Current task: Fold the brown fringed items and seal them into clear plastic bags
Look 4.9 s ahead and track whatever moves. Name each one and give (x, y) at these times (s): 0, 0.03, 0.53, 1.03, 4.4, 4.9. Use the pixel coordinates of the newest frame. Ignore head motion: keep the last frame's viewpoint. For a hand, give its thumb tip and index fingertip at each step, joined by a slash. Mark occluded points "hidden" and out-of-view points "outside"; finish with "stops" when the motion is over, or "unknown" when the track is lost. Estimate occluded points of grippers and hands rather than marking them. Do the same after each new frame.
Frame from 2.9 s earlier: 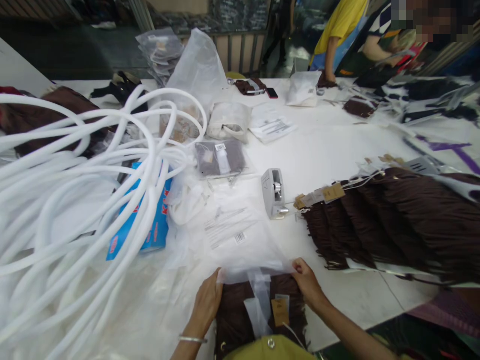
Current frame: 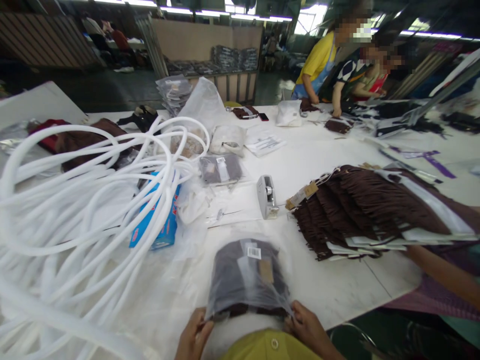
brown fringed item with tag: (248, 277) (247, 272) (253, 256) (254, 292) hidden hidden
clear plastic bag with barcode: (248, 278) (247, 273) (253, 258) (253, 292) hidden hidden
left hand: (215, 308)/(211, 314) (215, 308)/(211, 314) (218, 270)/(213, 275) (192, 280)/(190, 296) unknown
right hand: (284, 315)/(289, 318) (283, 310)/(288, 315) (286, 297)/(292, 301) (316, 297)/(331, 320) (232, 148)/(232, 151) (232, 149)/(240, 152)

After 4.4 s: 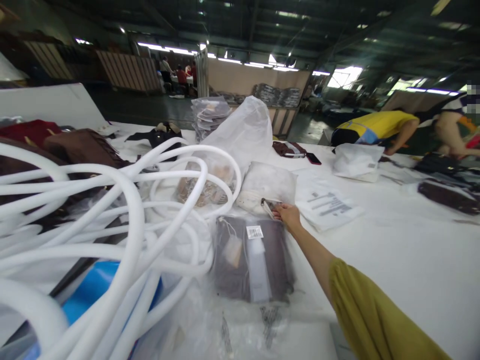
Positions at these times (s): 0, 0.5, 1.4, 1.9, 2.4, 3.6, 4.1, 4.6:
small white sachet: (269, 208) (292, 231) hidden hidden hidden hidden hidden hidden
right hand: (273, 202)/(273, 207) (297, 237)/(312, 244) unknown

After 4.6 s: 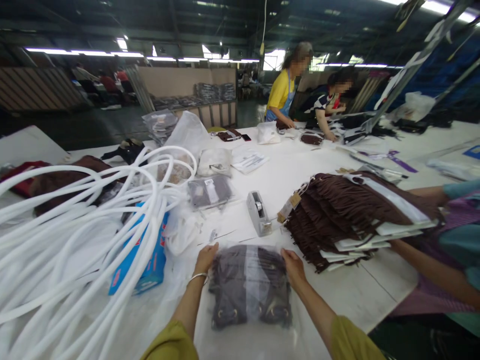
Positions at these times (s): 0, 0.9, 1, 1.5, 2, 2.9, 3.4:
brown fringed item with tag: (251, 286) (239, 281) stops
clear plastic bag with barcode: (251, 295) (249, 299) (249, 301) (247, 304) (246, 310) (245, 285) (235, 283)
right hand: (282, 248)/(280, 253) (287, 343)/(274, 335) (296, 348)/(282, 338) (302, 359)/(293, 357) outside (285, 292)/(287, 302) (272, 293)/(276, 301)

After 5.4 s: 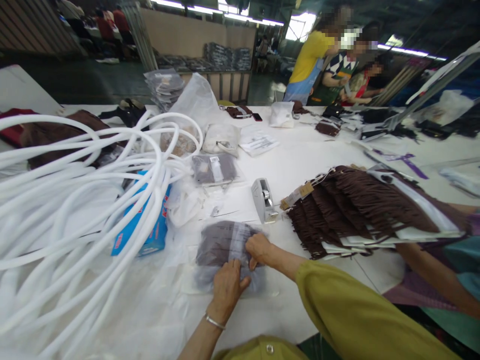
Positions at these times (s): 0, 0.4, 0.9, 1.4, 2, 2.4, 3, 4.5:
left hand: (244, 277)/(239, 271) (242, 275)/(239, 271) (240, 280)/(250, 274) (240, 281)/(249, 275) (240, 281)/(249, 277) (241, 282)/(248, 282) (236, 280)/(251, 265) (202, 266)/(198, 263)

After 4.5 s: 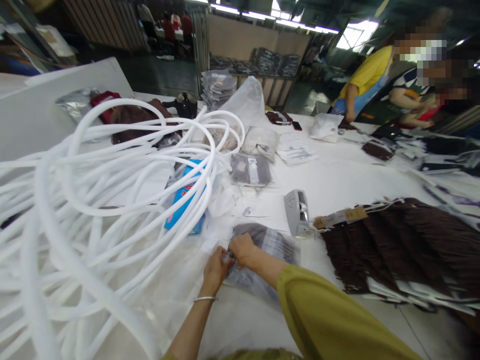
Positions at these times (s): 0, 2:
brown fringed item with tag: (263, 258) (256, 276)
clear plastic bag with barcode: (261, 260) (257, 276)

